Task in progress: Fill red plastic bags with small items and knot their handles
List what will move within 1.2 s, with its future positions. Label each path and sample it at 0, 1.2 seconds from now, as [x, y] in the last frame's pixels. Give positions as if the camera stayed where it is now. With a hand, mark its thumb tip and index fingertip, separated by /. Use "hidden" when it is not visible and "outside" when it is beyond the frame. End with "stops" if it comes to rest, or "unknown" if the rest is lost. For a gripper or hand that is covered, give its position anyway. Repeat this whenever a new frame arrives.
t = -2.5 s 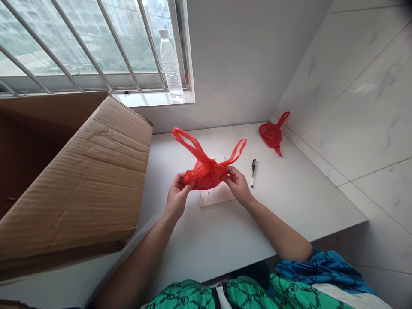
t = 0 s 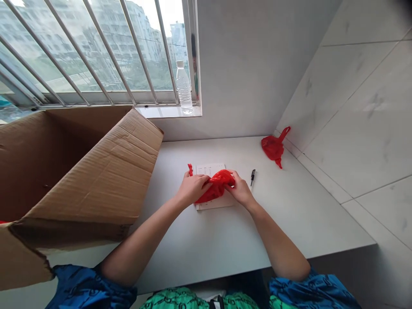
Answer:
red plastic bag: [214, 187] [222, 184]
left hand: [210, 180]/[205, 186] [220, 192]/[220, 180]
right hand: [225, 184]/[226, 171] [229, 192]/[226, 181]

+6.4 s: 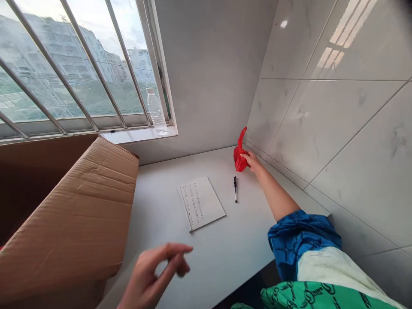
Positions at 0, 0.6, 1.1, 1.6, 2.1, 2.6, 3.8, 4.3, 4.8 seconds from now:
red plastic bag: [240, 159] [199, 192] [194, 193] [194, 196] [188, 188] [203, 199] [195, 201] [197, 197] [198, 199]
right hand: [240, 153]/[240, 154] [213, 180]/[213, 178] [202, 195]/[203, 189] [205, 192]/[204, 190] [212, 187]/[212, 185] [208, 193]/[203, 190] [203, 202]/[205, 198] [212, 188]/[211, 189] [214, 185]/[212, 187]

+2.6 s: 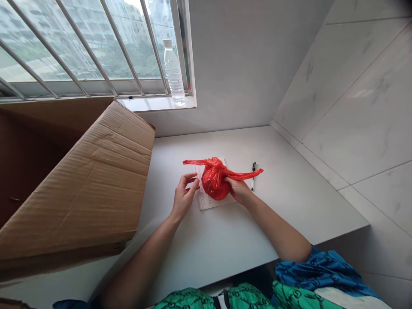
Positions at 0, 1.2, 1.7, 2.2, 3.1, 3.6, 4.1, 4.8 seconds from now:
red plastic bag: [215, 180] [207, 180] [209, 178] [210, 179] [210, 179] [212, 180] [211, 180] [208, 183]
left hand: [199, 181]/[198, 177] [196, 182]/[192, 179] [188, 176]/[183, 172] [189, 176]/[185, 171] [190, 178]/[188, 173] [190, 178]/[188, 171] [190, 178]/[189, 174] [197, 179]/[200, 177]
right hand: [221, 176]/[216, 171] [215, 184]/[217, 179] [226, 171]/[225, 171] [229, 168]/[227, 170] [232, 167]/[228, 168] [233, 170]/[230, 169] [233, 169]/[229, 169] [216, 185]/[218, 170]

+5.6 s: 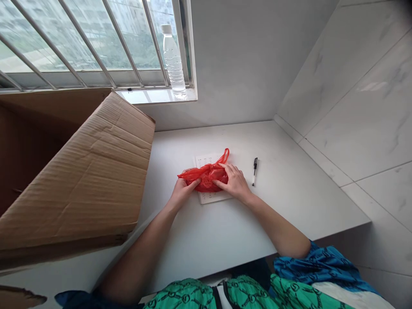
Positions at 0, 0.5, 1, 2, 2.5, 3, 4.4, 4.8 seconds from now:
red plastic bag: [208, 179] [208, 179] [208, 178] [208, 178] [211, 179] [219, 184] [218, 192] [218, 192]
left hand: [202, 178]/[202, 172] [201, 177]/[204, 174] [200, 178]/[203, 174] [189, 173]/[191, 164] [189, 166]/[191, 163] [195, 181]/[193, 188] [203, 184]/[202, 184] [204, 188]/[200, 196]
right hand: [214, 180]/[218, 165] [214, 180]/[218, 166] [214, 181]/[218, 166] [235, 170]/[233, 167] [239, 162]/[240, 168] [229, 183]/[224, 185] [214, 181]/[216, 179] [213, 178]/[220, 186]

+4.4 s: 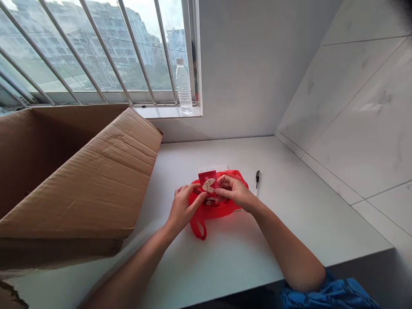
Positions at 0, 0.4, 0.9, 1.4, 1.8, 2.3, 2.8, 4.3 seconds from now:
red snack packet with cream picture: [208, 183] [209, 190] [221, 175] [213, 176] [208, 177] [208, 185] [208, 185] hidden
dark red snack packet with checkered edges: [210, 202] [210, 202] [209, 197] [211, 193] [212, 189] [207, 194] [208, 192] [213, 197]
left hand: [204, 193]/[203, 193] [205, 197]/[201, 205] [208, 203]/[207, 203] unknown
right hand: [215, 189]/[218, 188] [214, 186]/[221, 196] [222, 179]/[222, 177] [221, 185]/[214, 184] [214, 185]/[216, 193] [213, 190]/[214, 201] [217, 184]/[214, 198] [217, 195]/[211, 185]

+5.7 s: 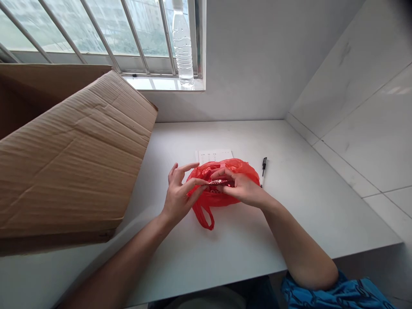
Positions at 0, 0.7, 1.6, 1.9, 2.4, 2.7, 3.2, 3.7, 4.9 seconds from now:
red plastic bag: [221, 183] [221, 183] [227, 185] [227, 182] [225, 182] [226, 185] [224, 184] [218, 193] [221, 184]
left hand: [203, 185]/[206, 184] [199, 183]/[202, 175] [220, 210]/[228, 199] [220, 216]/[226, 198] [207, 215]/[218, 195] [198, 177]/[202, 175] [204, 110]/[205, 117] [228, 156]/[225, 153] [176, 133]/[174, 130]
right hand: [219, 188]/[211, 179] [218, 190]/[210, 181] [241, 192]/[229, 180] [239, 175]/[234, 170] [246, 167]/[246, 162] [246, 155]/[246, 157] [258, 103]/[251, 107] [243, 126]/[219, 130] [271, 199]/[271, 201]

